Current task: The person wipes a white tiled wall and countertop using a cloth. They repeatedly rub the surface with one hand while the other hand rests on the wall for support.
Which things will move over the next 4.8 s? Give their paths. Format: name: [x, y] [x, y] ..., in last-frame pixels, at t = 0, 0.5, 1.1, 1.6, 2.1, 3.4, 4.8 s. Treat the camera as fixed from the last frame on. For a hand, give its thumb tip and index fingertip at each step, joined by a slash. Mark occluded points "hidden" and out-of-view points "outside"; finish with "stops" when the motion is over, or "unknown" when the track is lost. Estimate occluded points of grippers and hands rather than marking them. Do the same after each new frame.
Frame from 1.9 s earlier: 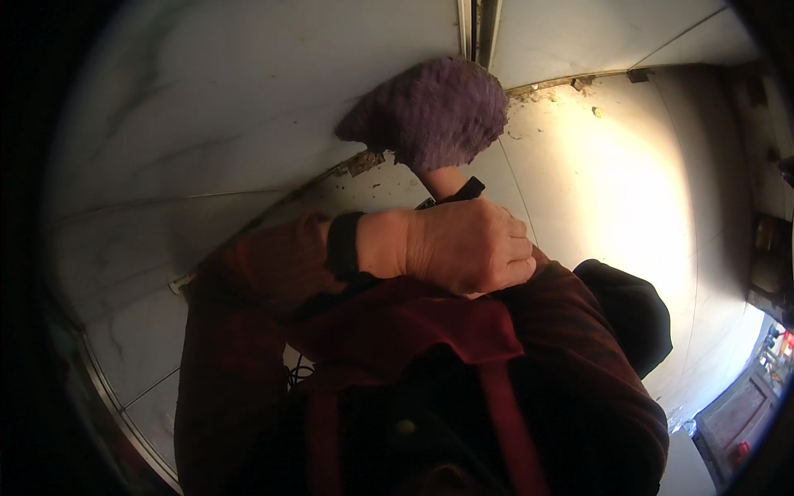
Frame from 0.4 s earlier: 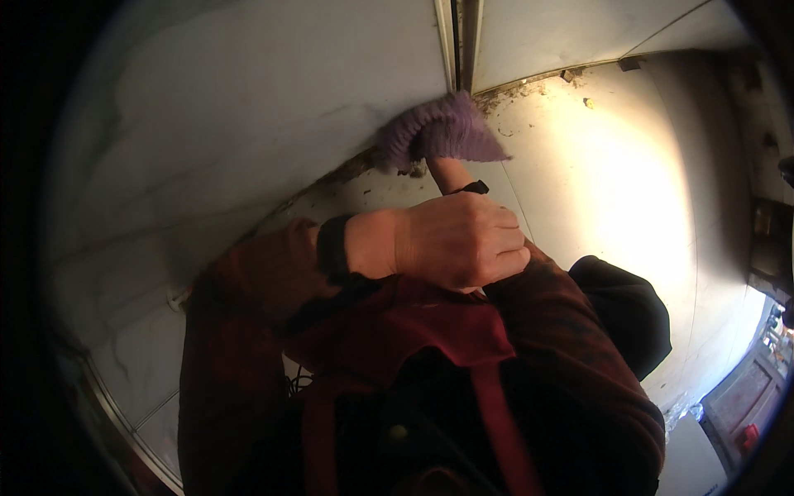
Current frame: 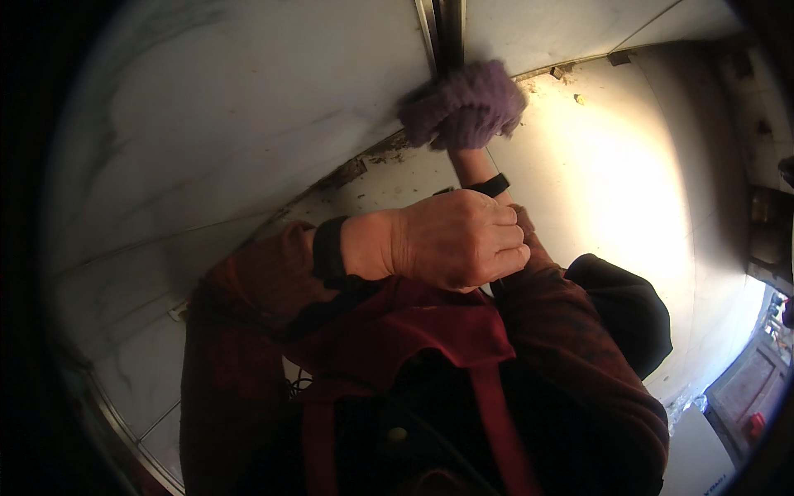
purple cleaning cloth: [465, 107] [460, 127] [472, 126] [494, 55] outside outside [447, 132]
left hand: [498, 259]/[505, 254] [499, 265]/[507, 259] [441, 125]/[455, 105] [394, 85]/[410, 48] [337, 62]/outside [273, 81]/outside [261, 263]/[171, 174]
right hand: [445, 89]/[442, 96] [436, 102]/[434, 104] [378, 119]/[394, 96] [429, 60]/[436, 36] [341, 9]/outside [394, 9]/outside [404, 143]/[438, 96]

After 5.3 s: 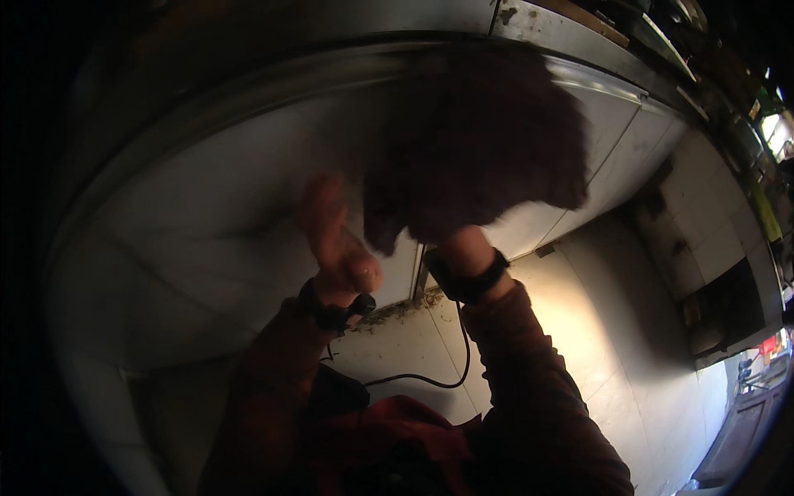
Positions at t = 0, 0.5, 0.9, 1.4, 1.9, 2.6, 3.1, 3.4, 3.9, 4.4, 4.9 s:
purple cleaning cloth: [474, 143] [438, 155] [452, 139] [431, 136] [481, 136] [565, 118] [499, 130] [607, 131] [641, 103] [583, 99] [500, 98]
left hand: [360, 268]/[336, 198] [333, 233]/[289, 152] [289, 236]/[239, 160] [255, 234]/[220, 150] [285, 238]/[242, 156] [373, 231]/[347, 148] [382, 220]/[342, 152] [385, 223]/[349, 145] [385, 211]/[353, 151] [399, 222]/[355, 144] [385, 212]/[352, 143]
right hand: [386, 161]/[410, 111] [402, 185]/[416, 138] [404, 158]/[428, 107] [397, 117]/[422, 67] [465, 136]/[489, 86] [560, 106]/[567, 80] [472, 123]/[487, 87] [597, 108]/[609, 98] [633, 72]/[649, 63] [549, 70]/[569, 45] [484, 76]/[499, 40]

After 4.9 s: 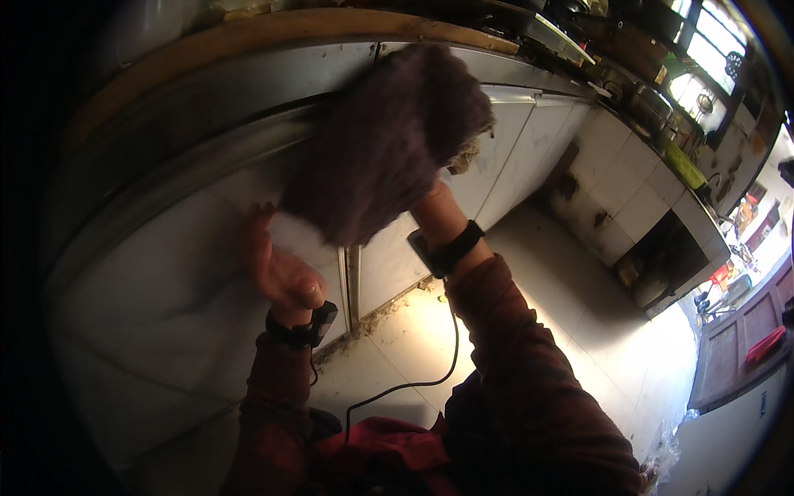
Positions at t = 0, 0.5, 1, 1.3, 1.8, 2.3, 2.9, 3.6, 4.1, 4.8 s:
purple cleaning cloth: [391, 139] [398, 149] [421, 137] [415, 107] [398, 165] [474, 142] [401, 177] [477, 172] [464, 181] [473, 157]
left hand: [301, 284]/[255, 223] [303, 280]/[263, 226] [307, 286]/[262, 229] [313, 289]/[261, 226] [306, 279]/[262, 227] [310, 290]/[255, 217] [305, 271]/[252, 203] [304, 274]/[254, 208] [303, 274]/[253, 208] [314, 269]/[262, 199]
right hand: [373, 118]/[385, 79] [364, 140]/[377, 98] [384, 147]/[396, 111] [401, 96]/[413, 63] [368, 164]/[367, 134] [470, 122]/[477, 101] [362, 169]/[388, 135] [453, 166]/[484, 142] [444, 172]/[476, 142] [439, 152]/[461, 121]

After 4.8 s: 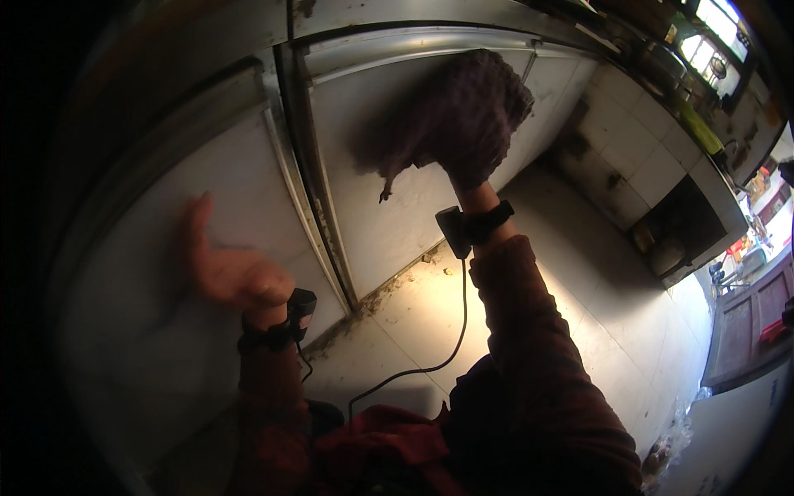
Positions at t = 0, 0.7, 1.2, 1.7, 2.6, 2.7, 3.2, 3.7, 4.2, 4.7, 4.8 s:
purple cleaning cloth: [462, 118] [359, 157] [370, 217] [324, 217] [392, 283] [395, 279] [363, 289] [404, 269] [406, 248] [370, 279] [355, 288]
left hand: [257, 279]/[199, 204] [260, 278]/[194, 214] [254, 294]/[200, 208] [233, 309]/[182, 218] [240, 209]/[246, 175] [260, 232]/[263, 196] [284, 286]/[255, 200] [257, 307]/[231, 215] [257, 326]/[229, 220] [266, 308]/[230, 203] [266, 305]/[228, 204]
right hand: [420, 115]/[443, 77] [335, 197]/[353, 144] [351, 210]/[369, 173] [296, 249]/[291, 218] [373, 267]/[386, 260] [376, 262]/[389, 256] [350, 262]/[355, 252] [399, 254]/[409, 243] [422, 232]/[423, 235] [359, 262]/[370, 259] [342, 281]/[353, 275]

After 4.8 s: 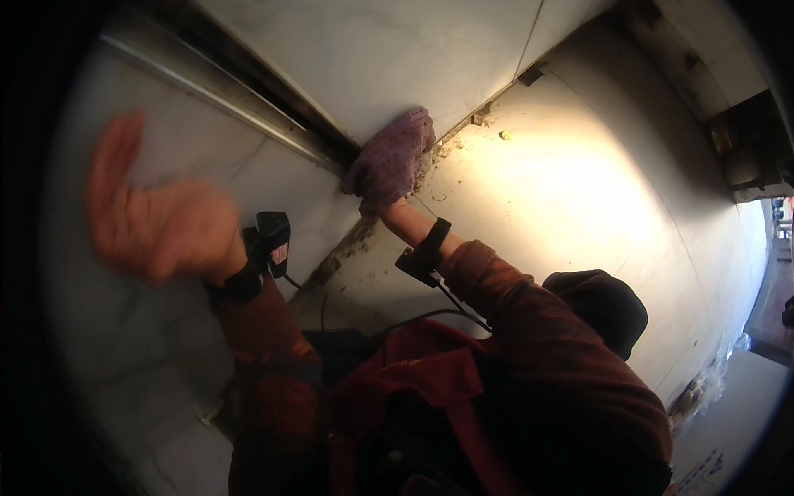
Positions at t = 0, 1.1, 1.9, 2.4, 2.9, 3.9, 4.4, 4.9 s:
purple cleaning cloth: [391, 161] [415, 91] [395, 163] [487, 104] [381, 177] [353, 190] [388, 208] [378, 204]
left hand: [153, 272]/[120, 129] [168, 293]/[121, 155] [143, 257]/[123, 128] [116, 332]/[114, 293] [115, 233]/[124, 218] [125, 243]/[113, 188] [121, 258]/[96, 174] [146, 249]/[130, 138]
right hand: [373, 155]/[385, 145] [395, 100]/[405, 95] [365, 153]/[376, 160] [486, 86]/[492, 92] [368, 164]/[380, 163] [318, 208]/[318, 165] [373, 197]/[377, 187] [365, 196]/[369, 176]

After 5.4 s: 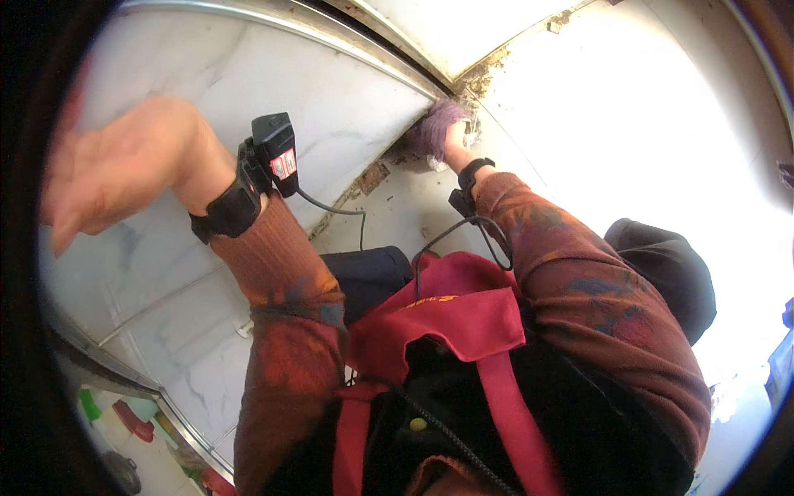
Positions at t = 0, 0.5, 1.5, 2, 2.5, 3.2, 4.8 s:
purple cleaning cloth: [438, 129] [432, 89] [446, 110] [476, 134] [465, 60] [461, 86] outside
right hand: [440, 116]/[442, 106] [400, 87]/[412, 56] [430, 98]/[432, 90] [474, 120]/[480, 121] [435, 37]/[443, 26] [445, 91]/[454, 78] [379, 25]/outside

